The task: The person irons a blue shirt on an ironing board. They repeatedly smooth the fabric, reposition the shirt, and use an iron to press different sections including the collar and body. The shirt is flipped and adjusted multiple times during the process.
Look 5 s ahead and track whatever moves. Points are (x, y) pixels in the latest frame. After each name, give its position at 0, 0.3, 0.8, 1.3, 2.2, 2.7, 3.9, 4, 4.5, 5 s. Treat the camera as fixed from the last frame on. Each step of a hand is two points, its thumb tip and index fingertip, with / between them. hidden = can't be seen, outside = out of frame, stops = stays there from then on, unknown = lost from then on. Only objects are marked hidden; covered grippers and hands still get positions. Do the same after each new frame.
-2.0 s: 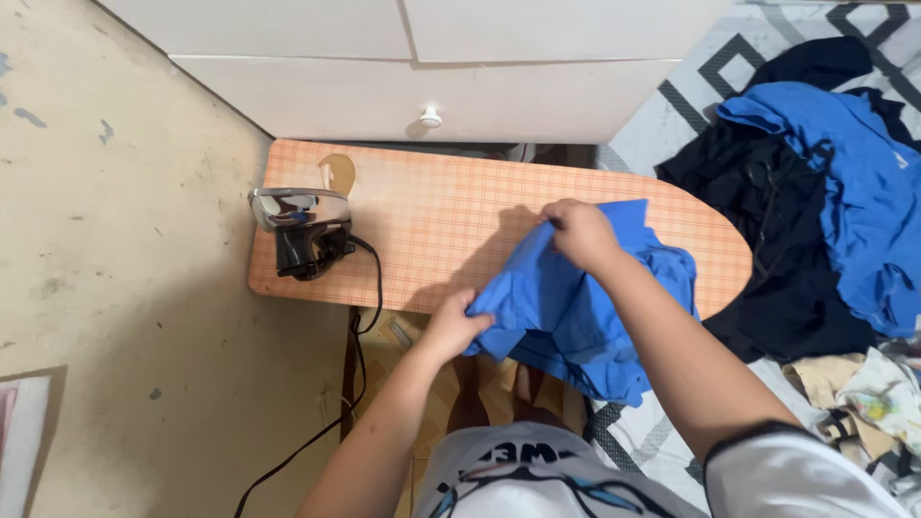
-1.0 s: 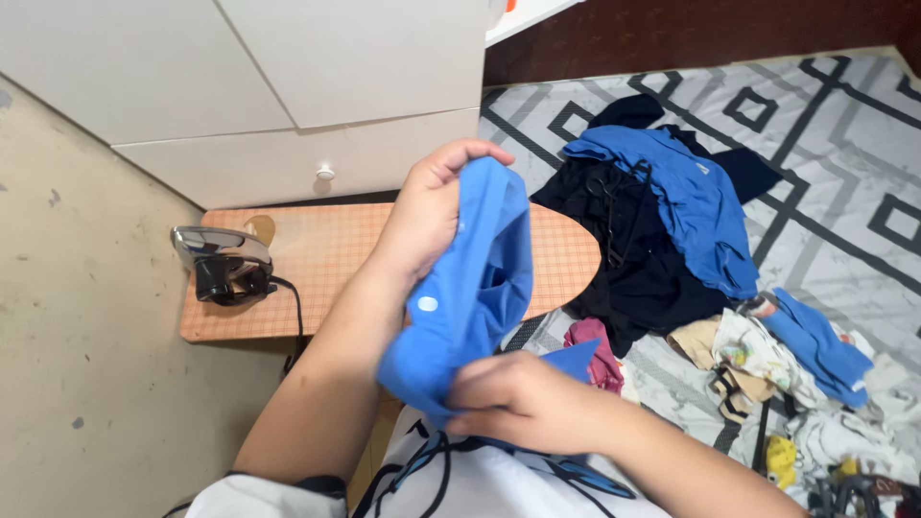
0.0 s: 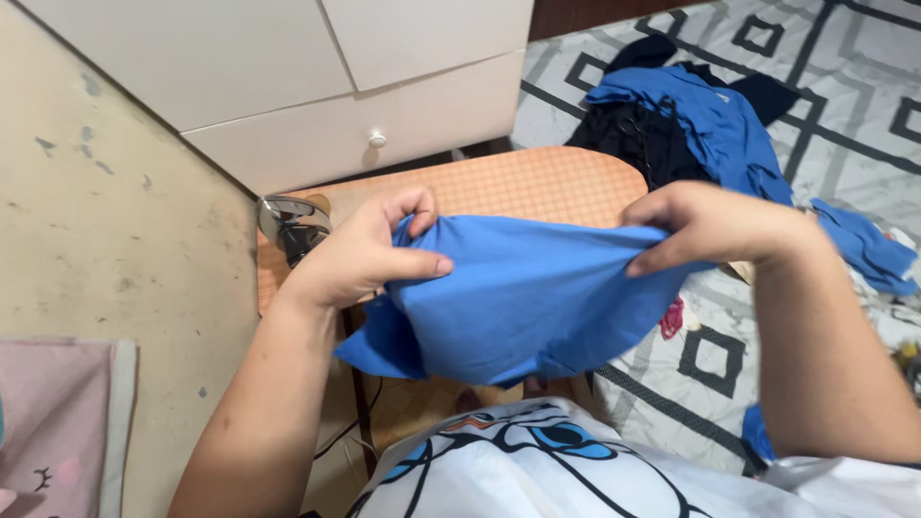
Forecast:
blue button-up shirt with round badge: (518, 295) (521, 294) (577, 280) (539, 238) (540, 224) (538, 223) (535, 198) (533, 200) (535, 209) (532, 216)
left hand: (448, 268)/(412, 241) (404, 276)/(407, 260) (453, 281)/(449, 277) (429, 230)/(423, 229) (487, 247)/(494, 248) (494, 268)/(473, 266) (465, 188)/(452, 175) (503, 228)/(492, 222) (484, 253)/(473, 254) (480, 257)/(460, 266)
right hand: (635, 277)/(636, 264) (718, 212)/(726, 202) (716, 222)/(712, 202) (615, 158)/(614, 151) (635, 197)/(640, 200) (636, 189)/(642, 194) (594, 169)/(596, 160) (568, 215)/(565, 205) (561, 251)/(559, 246) (592, 257)/(593, 252)

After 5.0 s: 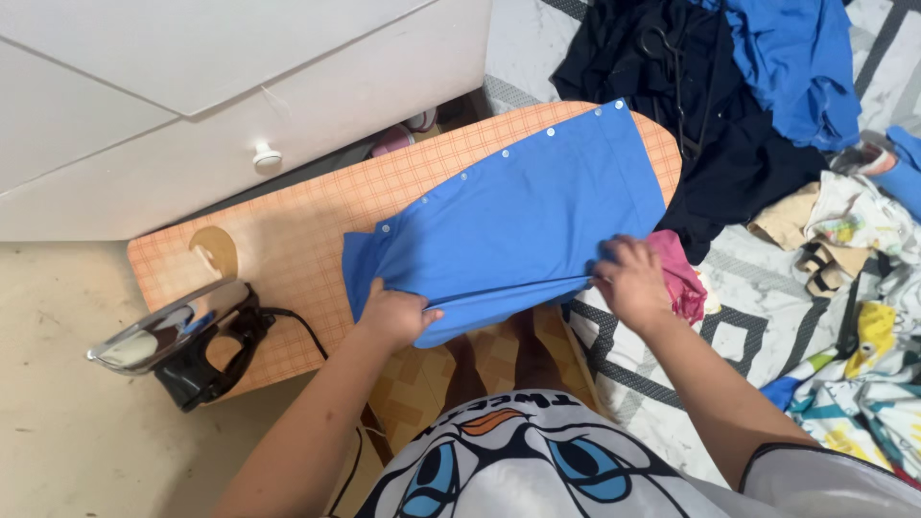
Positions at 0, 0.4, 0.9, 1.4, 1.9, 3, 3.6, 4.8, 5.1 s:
blue button-up shirt with round badge: (511, 227) (504, 230) (497, 232) (509, 241) (518, 245) outside outside (567, 481) (533, 451)
left hand: (443, 315)/(419, 320) (452, 316)/(421, 324) (450, 296)/(422, 245) (368, 248)/(335, 238) (415, 304)/(412, 284) unknown
right hand: (596, 282)/(598, 274) (620, 232)/(616, 240) (524, 266)/(544, 195) (455, 342)/(456, 351) (486, 357)/(486, 369) outside outside (759, 483)/(774, 473) (720, 418)/(719, 407)

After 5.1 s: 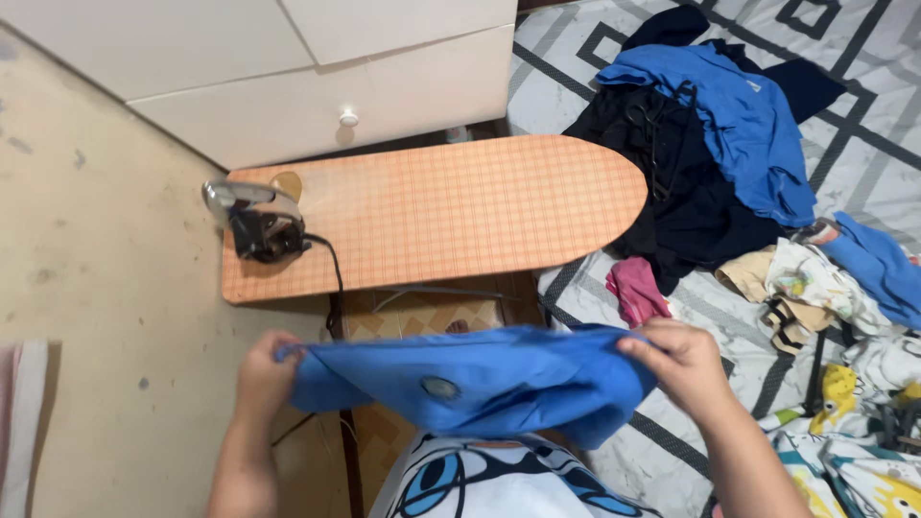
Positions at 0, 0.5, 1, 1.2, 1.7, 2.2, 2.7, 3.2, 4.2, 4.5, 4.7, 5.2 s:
blue button-up shirt with round badge: (486, 381) (522, 279) (516, 286) (497, 287) (523, 248) (518, 250) (515, 257) (527, 260) (516, 257) (510, 257) stops
left hand: (297, 357)/(293, 348) (382, 195)/(381, 193) (395, 249)/(382, 258) (378, 249)/(370, 249) (367, 221)/(354, 208) (373, 235)/(356, 225) (373, 240)/(362, 214) (378, 247)/(367, 220) (378, 319)/(356, 332) (396, 308)/(395, 313) (366, 318)/(370, 321) (427, 246)/(411, 223)
right hand: (627, 352)/(630, 351) (631, 200)/(632, 210) (632, 264)/(632, 274) (600, 308)/(602, 305) (663, 188)/(664, 188) (616, 183)/(624, 190) (648, 207)/(636, 212) (627, 173)/(623, 179) (494, 254)/(521, 190) (485, 265)/(507, 196) (485, 260)/(506, 192) (480, 233)/(517, 190)

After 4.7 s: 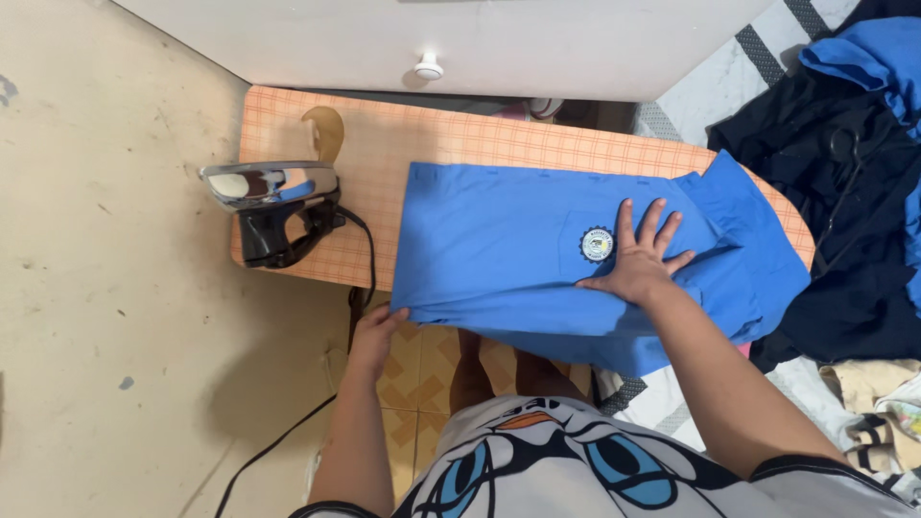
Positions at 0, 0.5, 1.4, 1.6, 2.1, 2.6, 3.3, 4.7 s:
blue button-up shirt with round badge: (593, 263) (590, 261) (566, 246) (583, 250) stops
black and chrome clothes iron: (278, 209) (278, 209) (247, 184) (254, 194) (327, 234) (352, 167) (354, 188) (391, 224)
left hand: (406, 310)/(408, 306) (507, 258)/(491, 215) (264, 199)/(245, 191) (251, 193)/(234, 188) (330, 209)/(308, 218) (356, 138)/(331, 152) (363, 157)/(341, 167) (408, 210)/(388, 219)
right hand: (574, 290)/(630, 200) (573, 242)/(643, 196) (467, 251)/(509, 171) (508, 262)/(554, 176) (520, 276)/(574, 185) (519, 277)/(572, 189) (526, 282)/(573, 193) (521, 284)/(567, 198)

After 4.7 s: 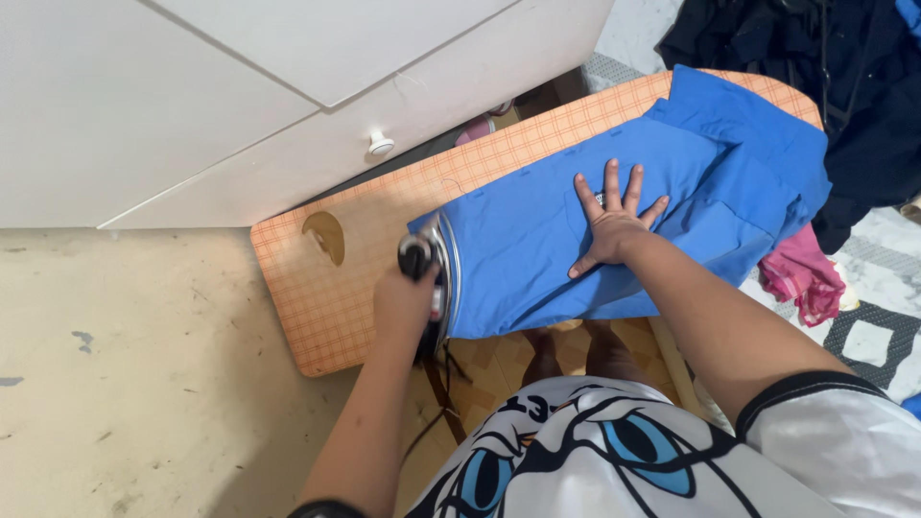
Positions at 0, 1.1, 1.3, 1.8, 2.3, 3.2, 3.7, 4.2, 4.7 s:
black and chrome clothes iron: (430, 283) (456, 276) (457, 267) (489, 210) (505, 262) (521, 233) (541, 180) (515, 231) (565, 182)
left hand: (437, 268)/(425, 281) (469, 270)/(450, 263) (468, 260)/(448, 265) (499, 194)/(476, 181) (523, 262)/(495, 254) (541, 219)/(516, 222) (560, 168)/(531, 162) (530, 229)/(507, 220) (581, 175)/(549, 174)
right hand: (572, 280)/(578, 178) (564, 284)/(586, 174) (568, 279)/(581, 175) (612, 257)/(600, 179) (638, 239)/(644, 156) (642, 239)/(648, 156) (633, 241)/(646, 160) (646, 242)/(648, 159) (653, 240)/(655, 161)

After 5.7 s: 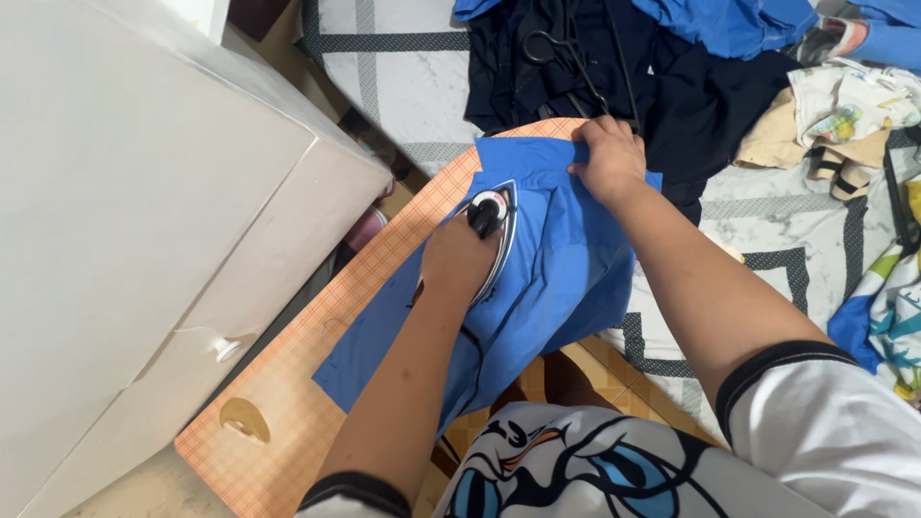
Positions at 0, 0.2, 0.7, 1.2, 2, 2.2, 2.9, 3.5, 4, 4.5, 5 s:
black and chrome clothes iron: (479, 242) (464, 281) (504, 233) (506, 247) (490, 269) (471, 296) (473, 299) (442, 328) (490, 252) (466, 282) (461, 270)
left hand: (500, 228)/(480, 228) (490, 274)/(469, 267) (529, 225)/(503, 227) (535, 241)/(511, 245) (519, 272)/(489, 272) (504, 298)/(475, 293) (506, 304)/(483, 298) (470, 335)/(445, 332) (522, 248)/(496, 250) (493, 276)/(468, 279) (482, 260)/(457, 266)
right hand: (571, 171)/(576, 140) (572, 172)/(579, 138) (572, 174)/(585, 135) (563, 148)/(577, 143) (577, 240)/(565, 240) (575, 240)/(562, 238) (577, 239)/(564, 238) (570, 236)/(560, 234) (562, 241)/(559, 235) (562, 240)/(559, 235) (564, 234)/(558, 228)

